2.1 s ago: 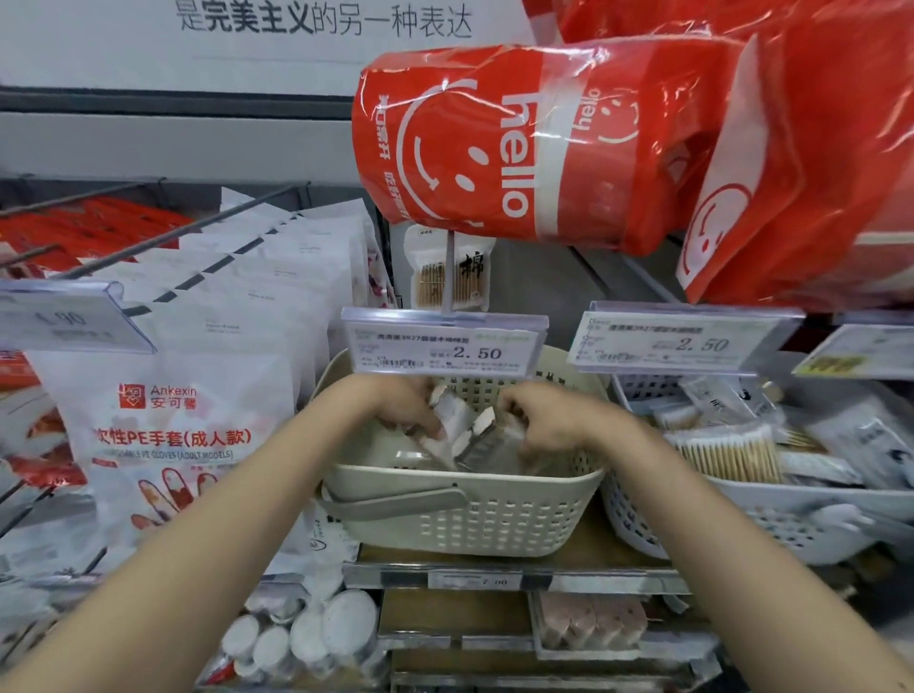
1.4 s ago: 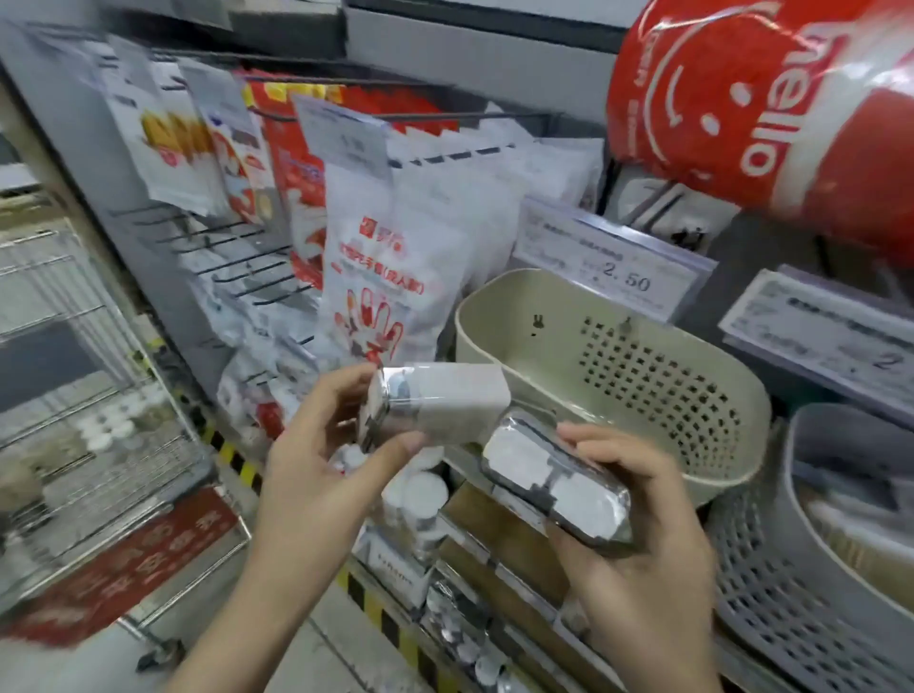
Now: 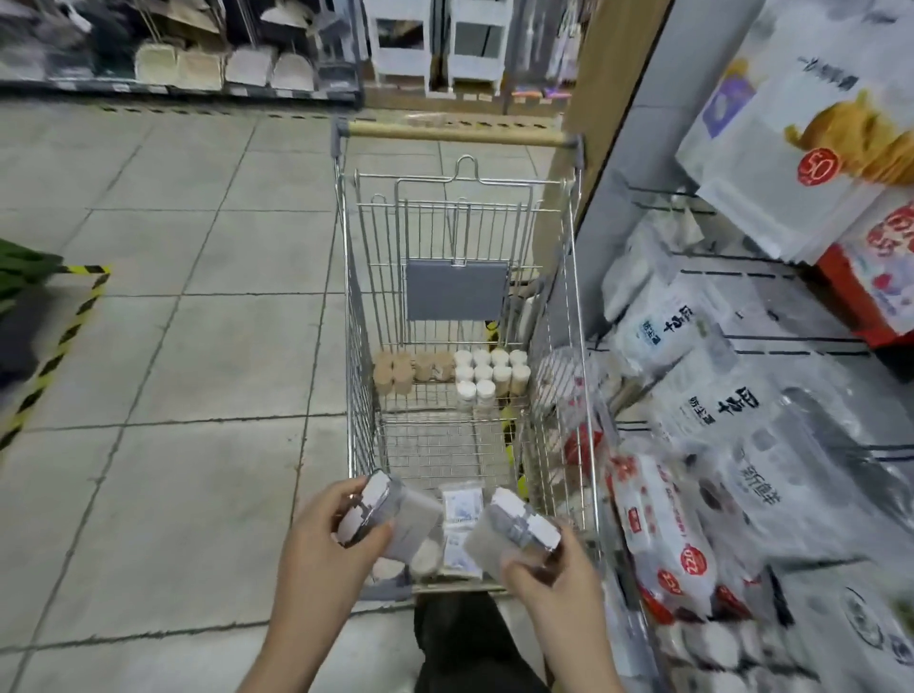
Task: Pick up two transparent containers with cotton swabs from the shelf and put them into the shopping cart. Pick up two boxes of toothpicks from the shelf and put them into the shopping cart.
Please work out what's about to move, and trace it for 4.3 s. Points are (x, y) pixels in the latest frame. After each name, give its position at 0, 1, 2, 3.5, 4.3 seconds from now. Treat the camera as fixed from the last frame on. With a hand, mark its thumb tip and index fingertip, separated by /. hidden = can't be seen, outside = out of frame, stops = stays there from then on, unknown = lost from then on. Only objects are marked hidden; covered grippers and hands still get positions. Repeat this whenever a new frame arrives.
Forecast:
clear rectangular box with white lid: (391, 517) (393, 396) (386, 387) (375, 392) (375, 392)
clear rectangular box with white lid: (513, 536) (427, 386) (399, 382) (389, 391) (389, 391)
left hand: (389, 528)/(385, 489) (399, 396)/(384, 393) (388, 398)/(379, 389) (426, 479)/(426, 468) outside
right hand: (500, 574)/(512, 527) (425, 412)/(426, 399) (402, 403)/(401, 388) (474, 481)/(472, 476) outside

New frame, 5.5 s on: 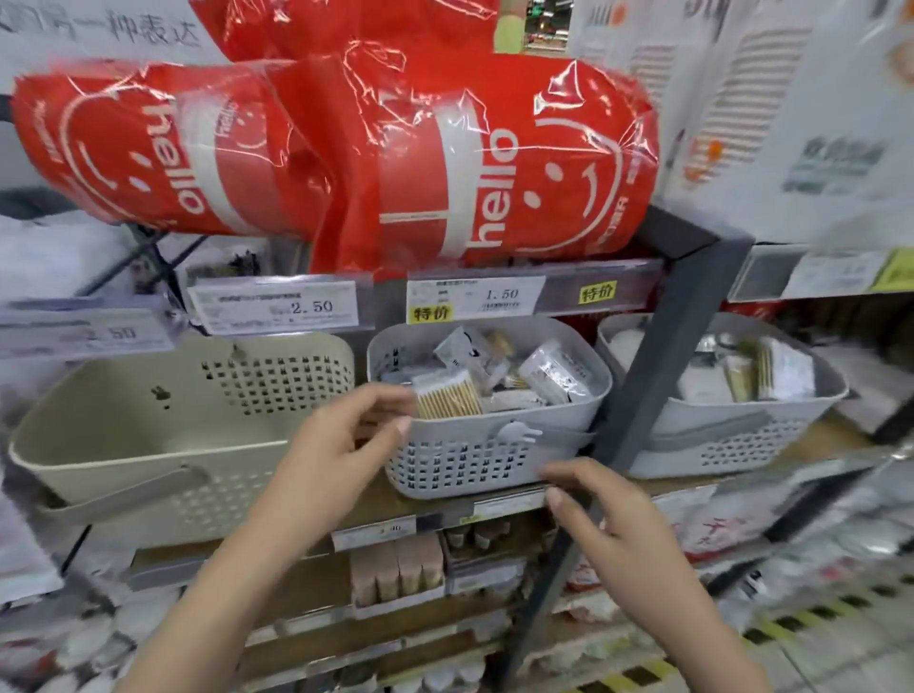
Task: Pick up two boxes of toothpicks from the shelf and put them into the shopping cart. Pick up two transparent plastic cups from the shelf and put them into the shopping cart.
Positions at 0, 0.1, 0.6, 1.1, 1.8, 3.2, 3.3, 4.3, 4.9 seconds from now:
flat clear pack of cotton swabs: (446, 396) (446, 396) (441, 371) (393, 372) (316, 510) hidden hidden outside outside
flat clear pack of cotton swabs: hidden hidden hidden hidden (472, 460) hidden outside outside outside
left hand: (409, 421)/(426, 399) (435, 376)/(445, 348) (437, 363)/(429, 338) (378, 362)/(361, 330) (299, 543)/(303, 501) unknown
right hand: (541, 488)/(527, 477) (540, 441)/(527, 427) (503, 381)/(492, 357) (515, 387)/(508, 368) (498, 483)/(492, 458) outside outside outside outside

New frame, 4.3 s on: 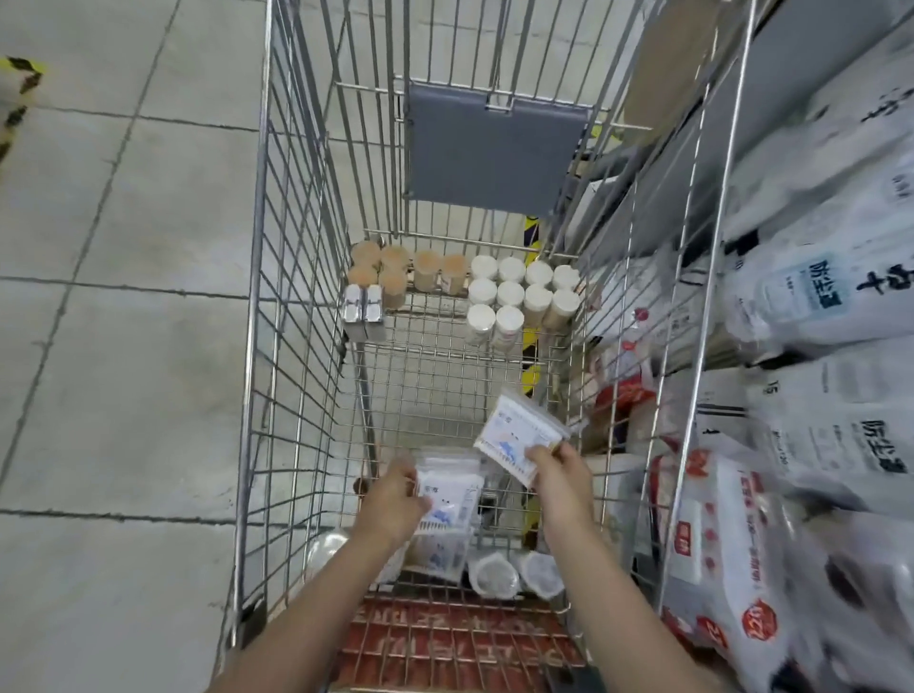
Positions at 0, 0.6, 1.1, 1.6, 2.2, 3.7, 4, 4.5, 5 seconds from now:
flat clear pack of cotton swabs: (446, 496) (446, 540) (443, 548) (440, 543) stops
flat clear pack of cotton swabs: (520, 437) (463, 465) (453, 480) stops
left hand: (427, 495)/(422, 476) (424, 521)/(424, 517) (422, 527)/(417, 518) (414, 514)/(410, 514) outside unknown
right hand: (525, 451)/(528, 438) (479, 472)/(479, 462) (467, 484)/(466, 482) (475, 484)/(483, 473) outside unknown

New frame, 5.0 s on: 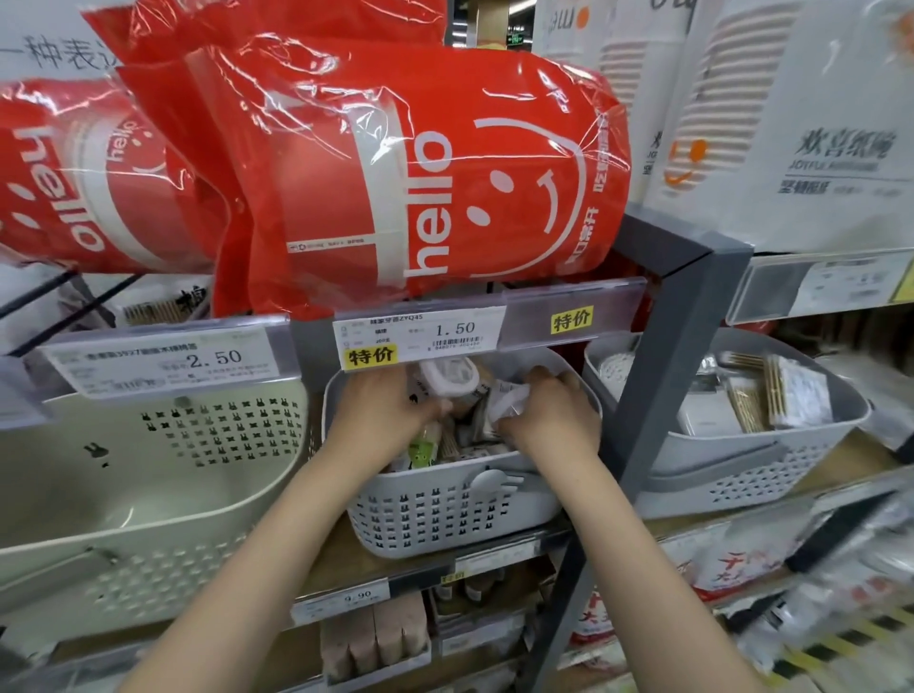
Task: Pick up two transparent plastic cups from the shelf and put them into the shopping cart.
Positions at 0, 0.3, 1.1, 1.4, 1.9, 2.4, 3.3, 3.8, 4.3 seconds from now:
clear plastic cup with white heart-shaped lid: (447, 381) (410, 395) outside hidden hidden hidden outside outside outside
clear plastic cup with white heart-shaped lid: (506, 406) (510, 397) outside outside hidden hidden outside outside outside
left hand: (450, 398)/(428, 345) (431, 422)/(401, 366) outside unknown
right hand: (505, 415)/(526, 376) (497, 415)/(516, 356) outside outside unknown

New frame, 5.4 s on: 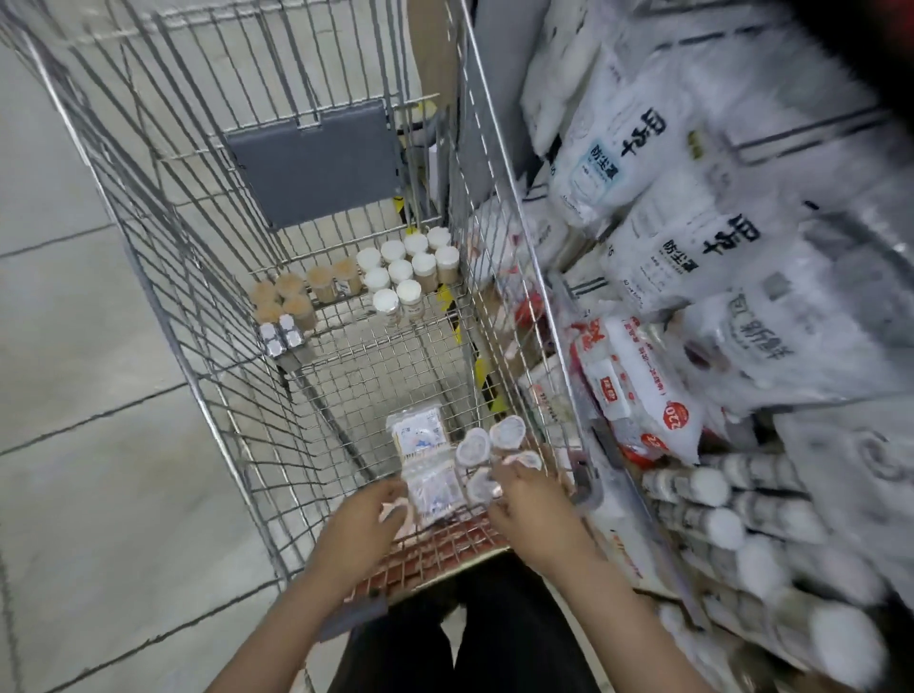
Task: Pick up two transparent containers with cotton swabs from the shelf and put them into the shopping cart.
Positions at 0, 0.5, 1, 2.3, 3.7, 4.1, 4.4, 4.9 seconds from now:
left hand: (403, 502)/(405, 478) (526, 601)/(547, 606) outside unknown
right hand: (487, 491)/(482, 462) outside/(690, 685) outside unknown

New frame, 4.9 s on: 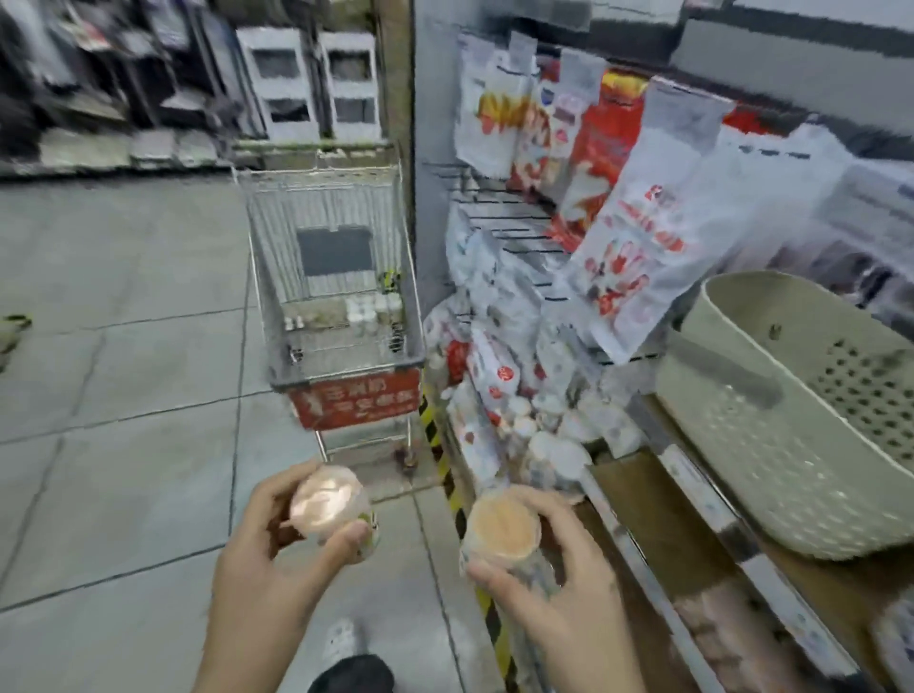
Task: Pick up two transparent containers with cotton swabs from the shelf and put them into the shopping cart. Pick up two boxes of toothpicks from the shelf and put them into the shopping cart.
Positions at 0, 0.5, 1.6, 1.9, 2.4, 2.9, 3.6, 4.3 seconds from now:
round toothpick container with green label: (333, 509) (151, 352) (271, 226) (286, 258) (308, 284) (315, 298) (313, 295) (308, 271)
round toothpick container with green label: (504, 533) (271, 335) (315, 217) (312, 246) (319, 278) (323, 288) (322, 286) (320, 269)
left hand: (371, 544)/(334, 479) (196, 374)/(158, 344) (289, 252)/(278, 241) (303, 283)/(293, 272) (314, 301)/(314, 298) (322, 314)/(315, 306) (317, 315)/(311, 305) (313, 301)/(322, 299)
right hand: (463, 578)/(501, 490) (281, 392)/(306, 352) (323, 267)/(331, 251) (321, 289)/(328, 277) (327, 310)/(335, 300) (330, 315)/(337, 306) (335, 319)/(338, 309) (352, 313)/(360, 313)

